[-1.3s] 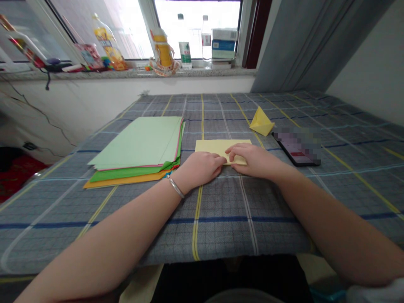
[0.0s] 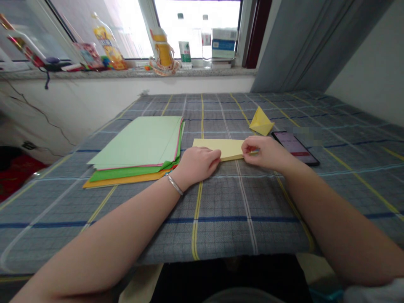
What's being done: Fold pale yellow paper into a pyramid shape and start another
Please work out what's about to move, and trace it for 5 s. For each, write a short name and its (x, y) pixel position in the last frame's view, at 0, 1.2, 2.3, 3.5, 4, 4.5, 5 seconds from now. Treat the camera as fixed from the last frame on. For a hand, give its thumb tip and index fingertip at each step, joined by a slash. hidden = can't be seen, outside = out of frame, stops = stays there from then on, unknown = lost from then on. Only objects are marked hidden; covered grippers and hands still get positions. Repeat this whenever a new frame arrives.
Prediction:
pale yellow paper sheet: (223, 150) (222, 147) (224, 146) (230, 147) (232, 151) stops
left hand: (218, 159)/(214, 161) (222, 161)/(218, 161) (216, 159)/(214, 159) (207, 159)/(205, 158) (206, 165)/(204, 163) (205, 165)/(205, 154) (197, 146)/(199, 150)
right hand: (246, 156)/(246, 156) (229, 159)/(231, 160) (241, 151)/(242, 152) (244, 159)/(244, 160) (252, 151)/(263, 157) (252, 150)/(258, 146) (260, 140)/(254, 141)

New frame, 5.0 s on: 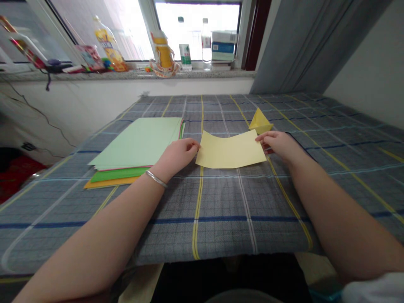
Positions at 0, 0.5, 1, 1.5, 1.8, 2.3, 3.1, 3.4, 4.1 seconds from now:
left hand: (197, 147)/(199, 151) (202, 150)/(201, 131) (217, 146)/(216, 136) (220, 155)/(217, 139) (218, 157)/(222, 160) (217, 143)/(222, 149) (217, 145)/(218, 150) (216, 144)/(215, 148) (209, 140)/(209, 135)
right hand: (259, 141)/(254, 142) (249, 147)/(247, 146) (240, 146)/(242, 149) (239, 143)/(241, 146) (243, 138)/(246, 143) (237, 142)/(243, 146) (233, 145)/(245, 147) (234, 146)/(241, 145) (240, 142)/(242, 141)

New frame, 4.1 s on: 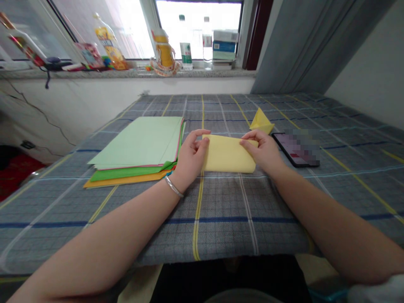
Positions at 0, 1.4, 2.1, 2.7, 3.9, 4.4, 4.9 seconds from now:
pale yellow paper sheet: (229, 154) (228, 155) (225, 157) (222, 162) (227, 162) stops
left hand: (209, 139)/(210, 135) (209, 141)/(205, 136) (209, 143)/(207, 141) (205, 143)/(207, 142) (207, 155)/(213, 157) (212, 161)/(211, 163) (221, 166)/(207, 163)
right hand: (241, 142)/(243, 141) (240, 142)/(240, 140) (238, 146)/(237, 142) (237, 154)/(240, 153) (242, 152)/(237, 153) (235, 155)/(233, 158) (225, 169)/(233, 158)

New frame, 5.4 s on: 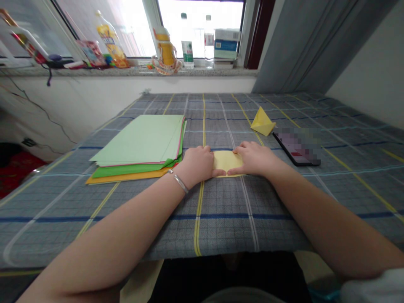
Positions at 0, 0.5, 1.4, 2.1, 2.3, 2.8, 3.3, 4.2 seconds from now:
pale yellow paper sheet: (227, 162) (228, 163) (227, 164) (227, 164) (227, 164) (228, 165) (227, 153) (228, 150)
left hand: (227, 173)/(209, 161) (229, 176)/(209, 161) (212, 177)/(212, 155) (203, 177)/(211, 158) (205, 178)/(210, 158) (223, 179)/(224, 164) (225, 163)/(221, 164) (217, 152)/(215, 154)
right hand: (226, 174)/(234, 154) (229, 176)/(234, 153) (243, 177)/(237, 150) (246, 177)/(239, 150) (245, 177)/(239, 150) (234, 180)/(226, 160) (231, 163)/(230, 164) (245, 152)/(245, 153)

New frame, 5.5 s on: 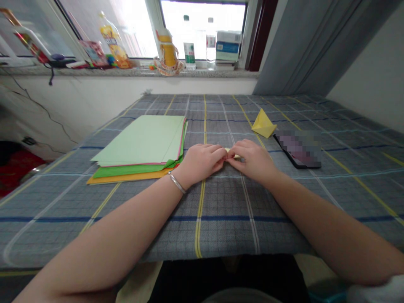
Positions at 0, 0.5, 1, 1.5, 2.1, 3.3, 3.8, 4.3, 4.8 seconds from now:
pale yellow paper sheet: (229, 152) (228, 151) (227, 150) (226, 147) (227, 148) (233, 144) (234, 145) (239, 154) (241, 156)
left hand: (224, 160)/(223, 159) (215, 157)/(217, 156) (206, 153)/(208, 153) (213, 153)/(210, 145) (209, 146)/(205, 150) (209, 150)/(215, 152) (215, 150)/(216, 142) (226, 171)/(231, 163) (222, 165)/(224, 164)
right hand: (228, 159)/(230, 161) (238, 155)/(239, 157) (246, 152)/(247, 154) (247, 153)/(248, 153) (249, 150)/(249, 152) (246, 147)/(243, 146) (247, 141)/(246, 137) (250, 146)/(248, 142) (251, 148)/(249, 139)

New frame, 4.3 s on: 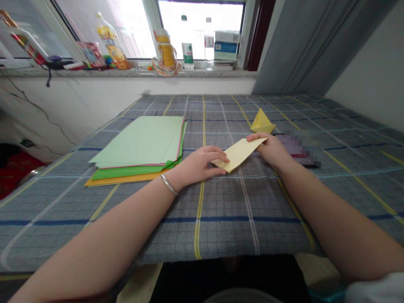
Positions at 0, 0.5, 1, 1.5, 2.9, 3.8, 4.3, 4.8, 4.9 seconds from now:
pale yellow paper sheet: (239, 154) (240, 156) (235, 154) (229, 151) (227, 148) stops
left hand: (226, 171)/(230, 163) (222, 165)/(223, 164) (212, 159)/(211, 160) (210, 158)/(212, 151) (213, 164)/(213, 163) (215, 166)/(213, 164) (217, 164)/(213, 162) stops
right hand: (249, 145)/(247, 142) (250, 148)/(248, 138) (254, 145)/(254, 131) (255, 147)/(244, 146) (232, 156)/(233, 158) (232, 158)/(235, 157) stops

